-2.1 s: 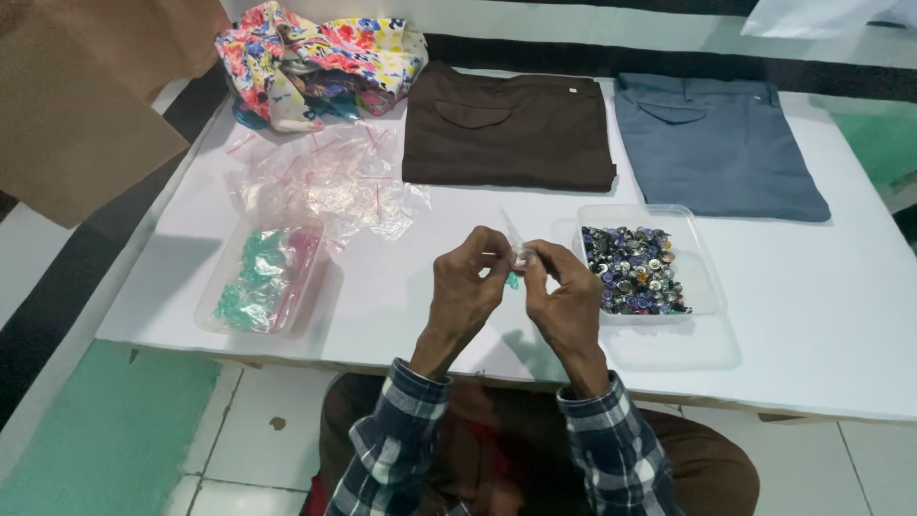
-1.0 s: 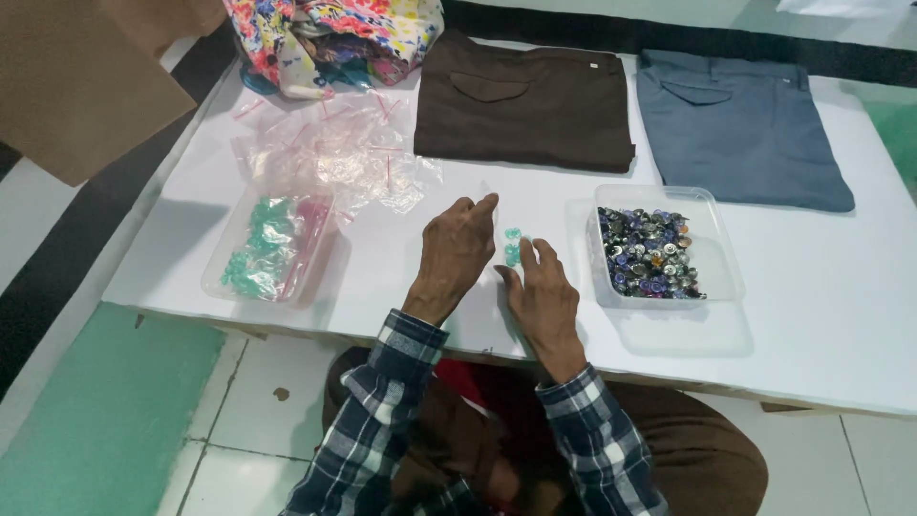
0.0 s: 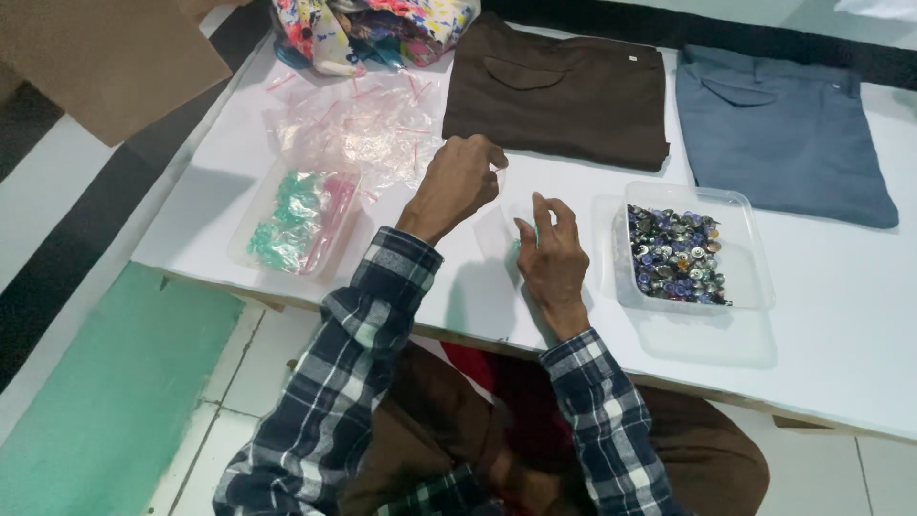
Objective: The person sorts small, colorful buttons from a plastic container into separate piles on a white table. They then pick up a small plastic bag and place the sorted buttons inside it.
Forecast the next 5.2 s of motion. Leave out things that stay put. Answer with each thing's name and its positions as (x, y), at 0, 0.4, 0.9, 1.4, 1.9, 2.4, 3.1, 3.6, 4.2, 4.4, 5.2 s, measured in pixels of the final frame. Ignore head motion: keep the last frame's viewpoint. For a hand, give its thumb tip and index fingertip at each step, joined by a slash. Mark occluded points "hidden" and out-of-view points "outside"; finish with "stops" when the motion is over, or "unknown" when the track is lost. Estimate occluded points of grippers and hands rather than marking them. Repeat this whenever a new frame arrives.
small clear zip bag: (494, 179) (505, 202) (525, 197) (521, 220) (505, 229) (508, 224) (532, 218) (525, 224) (531, 228) (530, 228) (516, 213)
left hand: (490, 175)/(503, 164) (493, 189)/(505, 181) (529, 170)/(525, 171) (508, 211)/(517, 208) (496, 210)/(498, 215) (499, 219)/(504, 216) (525, 217)/(528, 214) (515, 219)/(522, 213) (528, 220)/(527, 217) (531, 220)/(524, 216) (506, 213)/(504, 209)
right hand: (522, 218)/(537, 192) (521, 208)/(516, 209) (559, 204)/(539, 201) (542, 218)/(538, 208) (526, 227)/(527, 182) (543, 240)/(550, 223) (555, 240)/(553, 227) (559, 221)/(563, 211) (544, 215)/(540, 201) (540, 209)/(534, 202) (542, 244)/(536, 227)

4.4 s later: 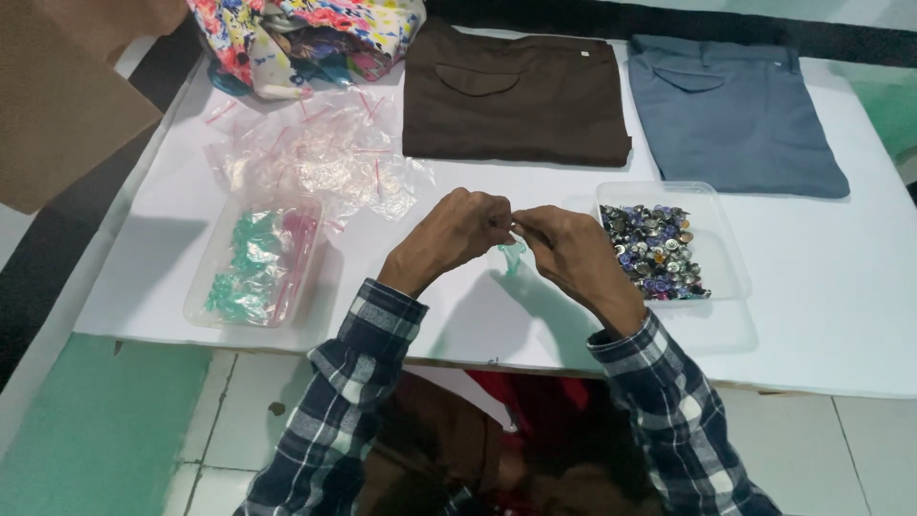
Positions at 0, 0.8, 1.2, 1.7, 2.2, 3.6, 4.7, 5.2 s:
small clear zip bag: (509, 247) (492, 233) (495, 234) (497, 240) (493, 239) (496, 241) (482, 229) (486, 232)
bunch of teal buttons: (513, 255) (509, 261) (513, 262) (510, 261) (505, 256) (503, 251) (494, 240) (482, 242)
left hand: (509, 238)/(501, 236) (482, 234)/(480, 231) (488, 238)/(485, 235) (500, 234)/(494, 230) (500, 235)/(495, 232) (499, 235)/(488, 232) (475, 229)/(470, 229) (489, 228)/(481, 231)
right hand: (517, 228)/(510, 221) (520, 255)/(512, 238) (524, 255)/(516, 241) (511, 215)/(510, 217) (506, 223)/(505, 207) (505, 223)/(505, 210) (516, 244)/(515, 232) (501, 221)/(499, 197)

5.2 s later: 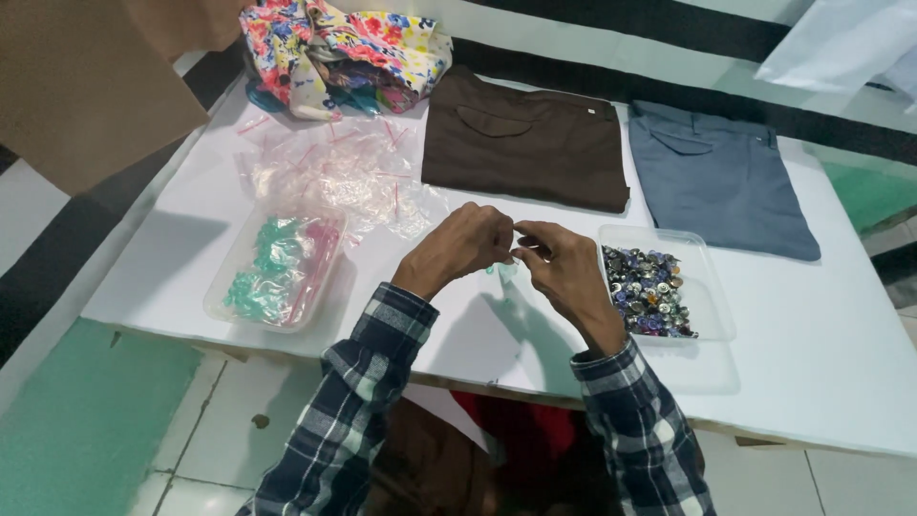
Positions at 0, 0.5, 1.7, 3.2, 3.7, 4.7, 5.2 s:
small clear zip bag: (502, 258) (487, 252) (463, 247) (491, 258) (478, 265) (482, 248) (458, 244)
bunch of teal buttons: (499, 267) (484, 268) (463, 258) (486, 271) (475, 275) (477, 265) (444, 261)
left hand: (504, 255)/(497, 257) (478, 255)/(471, 253) (457, 245)/(456, 244) (493, 252)/(493, 233) (484, 260)/(482, 249) (483, 280)/(477, 250) (446, 255)/(447, 235)
right hand: (516, 249)/(517, 228) (510, 269)/(504, 259) (509, 286)/(502, 272) (520, 250)/(511, 223) (495, 251)/(494, 242) (501, 233)/(502, 227) (492, 234)/(493, 229)

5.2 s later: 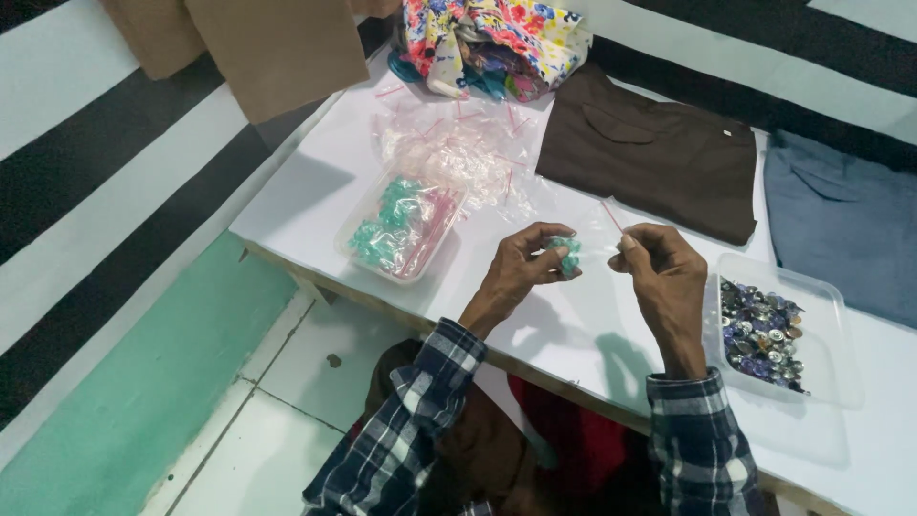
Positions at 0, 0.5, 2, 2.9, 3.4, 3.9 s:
small clear zip bag: (585, 241) (442, 192) (408, 206) (409, 206) (413, 207) hidden
bunch of teal buttons: (566, 254) (425, 187) (402, 199) (400, 198) (405, 200) hidden
left hand: (570, 249)/(573, 229) (420, 184)/(410, 152) (393, 193)/(412, 182) (391, 186)/(416, 170) (403, 183)/(421, 174) (495, 165)/(507, 156)
right hand: (625, 238)/(626, 233) (464, 216)/(469, 220) (427, 216)/(428, 209) (423, 217)/(429, 205) (426, 218)/(432, 202) (504, 219)/(518, 190)

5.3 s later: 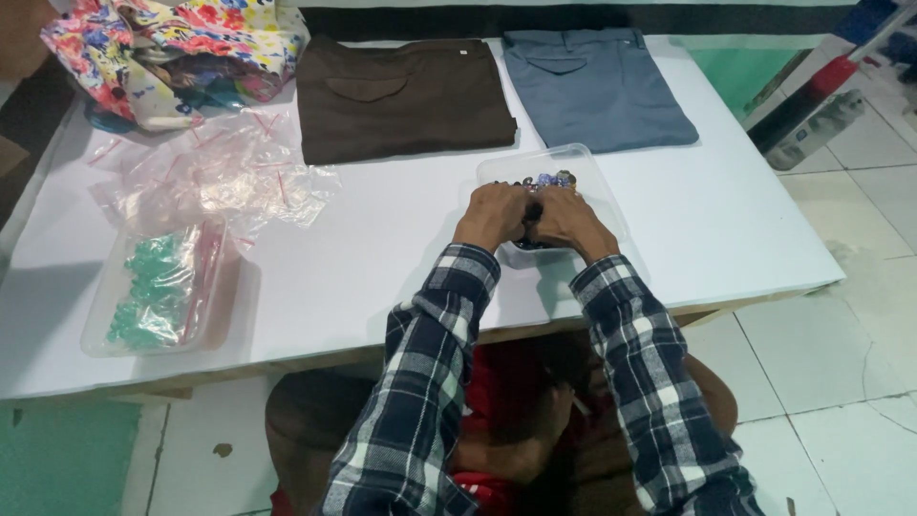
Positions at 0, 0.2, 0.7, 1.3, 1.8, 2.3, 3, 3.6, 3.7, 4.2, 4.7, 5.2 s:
left hand: (516, 216)/(518, 208) (516, 217)/(518, 209) (507, 224)/(512, 215) (500, 216)/(515, 217) (520, 220)/(530, 177) (503, 182)/(525, 169) (502, 208)/(511, 207) (510, 194)/(515, 188) (510, 192)/(512, 187) (501, 173)/(512, 163) (497, 171)/(516, 163) (499, 192)/(519, 181)
right hand: (525, 223)/(524, 201) (516, 230)/(516, 209) (529, 236)/(522, 221) (539, 239)/(531, 228) (536, 210)/(533, 202) (543, 231)/(537, 224) (545, 182)/(541, 175) (548, 177)/(540, 175) (551, 188)/(540, 184) (513, 221)/(516, 200) (550, 209)/(540, 197) (540, 212)/(527, 200)

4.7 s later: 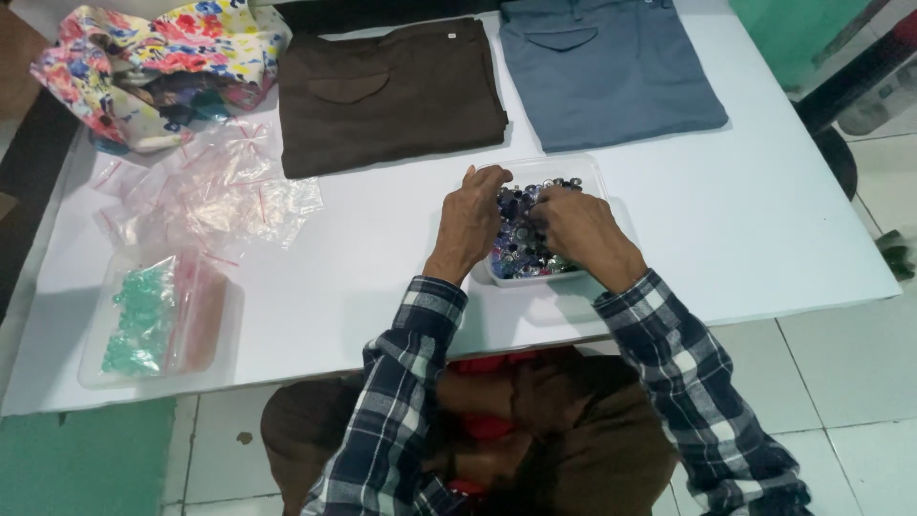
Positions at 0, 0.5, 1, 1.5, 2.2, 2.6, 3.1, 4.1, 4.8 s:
bunch of purple buttons: hidden hidden hidden hidden (498, 192) (514, 203) (485, 198) (398, 247) (399, 247)
left hand: (488, 189)/(510, 180) (493, 210)/(515, 198) (507, 212)/(511, 218) (505, 211)/(521, 213) (503, 207)/(512, 195) (512, 210)/(516, 193) (506, 204)/(510, 195) (405, 252)/(406, 239) (420, 243)/(416, 229)
right hand: (547, 230)/(539, 215) (537, 233)/(525, 218) (531, 254)/(529, 244) (549, 235)/(530, 232) (540, 241)/(532, 234) (532, 217)/(524, 199) (518, 199)/(516, 183) (414, 246)/(409, 235) (437, 270)/(433, 259)

